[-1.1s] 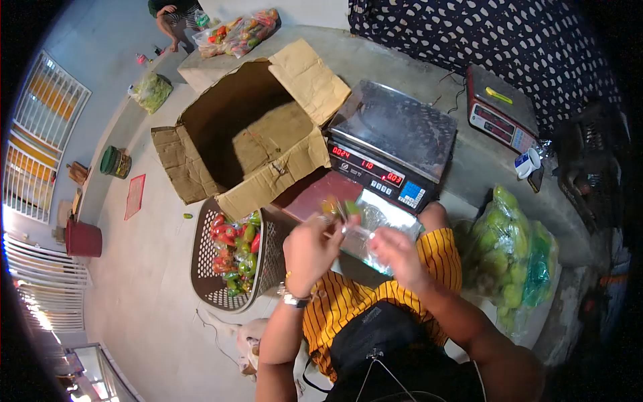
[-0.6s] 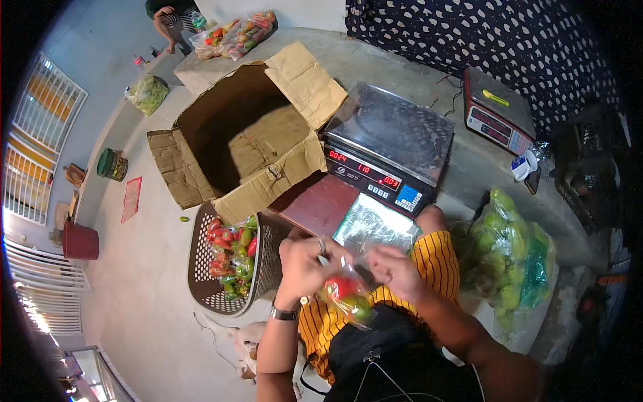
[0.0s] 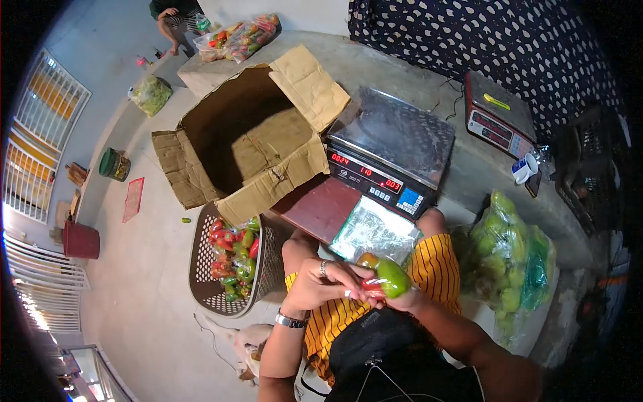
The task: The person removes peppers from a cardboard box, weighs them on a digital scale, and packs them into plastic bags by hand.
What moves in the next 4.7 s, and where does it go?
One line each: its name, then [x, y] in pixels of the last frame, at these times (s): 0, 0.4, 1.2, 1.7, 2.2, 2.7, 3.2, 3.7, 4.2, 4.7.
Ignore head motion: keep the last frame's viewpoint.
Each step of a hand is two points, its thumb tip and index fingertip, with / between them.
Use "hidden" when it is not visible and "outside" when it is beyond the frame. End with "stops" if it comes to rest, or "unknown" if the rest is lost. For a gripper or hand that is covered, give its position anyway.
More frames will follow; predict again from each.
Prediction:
small clear plastic bag of red and green peppers: [382, 278] [344, 324] [353, 288] [345, 300] [356, 293] [358, 287] [356, 261] [366, 231] [361, 232] [362, 236]
left hand: [353, 293]/[354, 292] [305, 307]/[306, 304] [362, 296]/[371, 293] [341, 278]/[334, 268] [345, 277]/[348, 272] [346, 272]/[346, 269] [351, 252]/[352, 250] [362, 251]/[361, 247] [357, 255]/[356, 250] [361, 256]/[361, 252]
right hand: [371, 277]/[357, 275] [359, 314]/[353, 290] [359, 274]/[354, 270] [346, 266]/[347, 266] [346, 275]/[349, 268] [355, 270]/[355, 261] [368, 258]/[366, 249] [371, 258]/[372, 248] [367, 258]/[371, 248] [371, 254]/[374, 247]

